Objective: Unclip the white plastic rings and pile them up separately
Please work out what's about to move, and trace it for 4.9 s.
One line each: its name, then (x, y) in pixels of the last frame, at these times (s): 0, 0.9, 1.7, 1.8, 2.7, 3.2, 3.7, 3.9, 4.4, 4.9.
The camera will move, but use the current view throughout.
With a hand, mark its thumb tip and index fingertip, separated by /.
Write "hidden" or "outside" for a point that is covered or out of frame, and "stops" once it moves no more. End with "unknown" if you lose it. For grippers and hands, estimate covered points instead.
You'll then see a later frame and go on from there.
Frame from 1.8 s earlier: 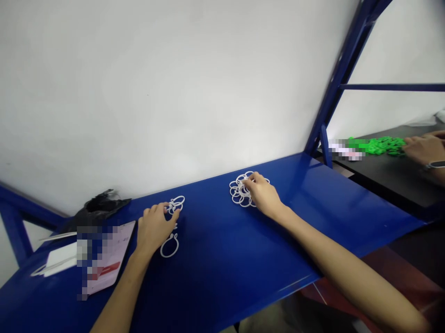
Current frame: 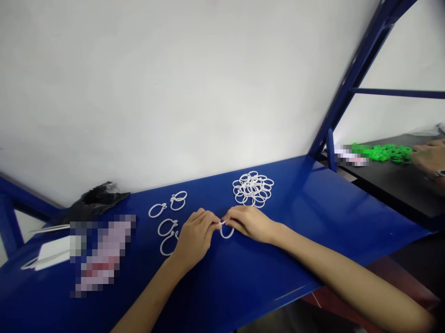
white plastic ring: (227, 229) (266, 178) hidden hidden hidden hidden hidden hidden hidden hidden
white plastic ring: (168, 245) (168, 245) (168, 245) (168, 245) (160, 277) (202, 233) (224, 225) (224, 223) (228, 228) (227, 236)
left hand: (218, 221)/(218, 226) (194, 217)/(188, 211) (180, 220)/(185, 220) (180, 219)/(186, 218) (168, 259)/(179, 239) (194, 228)/(189, 232) (221, 225)/(218, 220) (223, 223)/(223, 216) (219, 221)/(218, 224) (214, 222)/(218, 230)
right hand: (227, 223)/(224, 224) (269, 173)/(265, 173) (259, 176)/(258, 178) (252, 180)/(251, 183) (233, 208)/(230, 210) (230, 213)/(229, 215) (228, 220)/(229, 222) (229, 219)/(228, 222) (226, 223)/(224, 222) (224, 227)/(226, 233)

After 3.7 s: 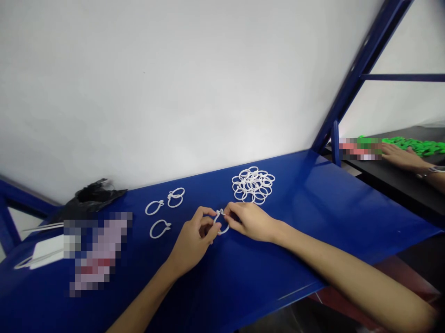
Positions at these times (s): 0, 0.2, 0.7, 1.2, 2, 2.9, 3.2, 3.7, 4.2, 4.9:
white plastic ring: (221, 224) (221, 222) (225, 228) (224, 236) (258, 176) hidden hidden hidden hidden hidden
white plastic ring: (177, 192) (177, 192) (177, 192) (177, 192) (177, 192) (180, 201) (185, 197) (227, 216) (228, 223) (227, 233)
left hand: (219, 223)/(216, 217) (221, 221)/(221, 213) (217, 220)/(216, 222) (211, 220)/(215, 228) (183, 205)/(182, 192) (180, 205)/(180, 203) (186, 203)/(186, 202) (216, 221)/(220, 210) (216, 222)/(218, 219) (216, 224)/(213, 219)
right hand: (227, 218)/(228, 220) (227, 217)/(227, 219) (225, 221)/(222, 220) (222, 226)/(224, 232) (259, 171)/(255, 170) (265, 167)/(263, 171) (253, 173)/(252, 175) (228, 211)/(220, 211) (223, 220)/(217, 204) (223, 230)/(225, 232)

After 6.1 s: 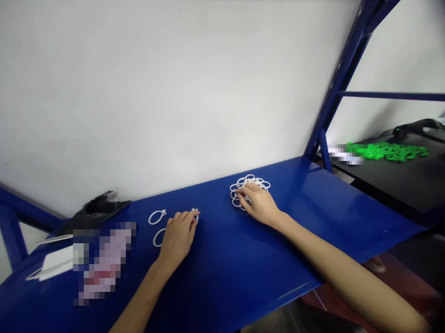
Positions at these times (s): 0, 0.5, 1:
white plastic ring: (191, 216) (217, 218) (218, 220)
left hand: (195, 220)/(200, 214) (212, 228)/(220, 226) (215, 232)/(222, 232)
right hand: (240, 195)/(236, 194) (226, 220)/(220, 209) (226, 219)/(220, 212)

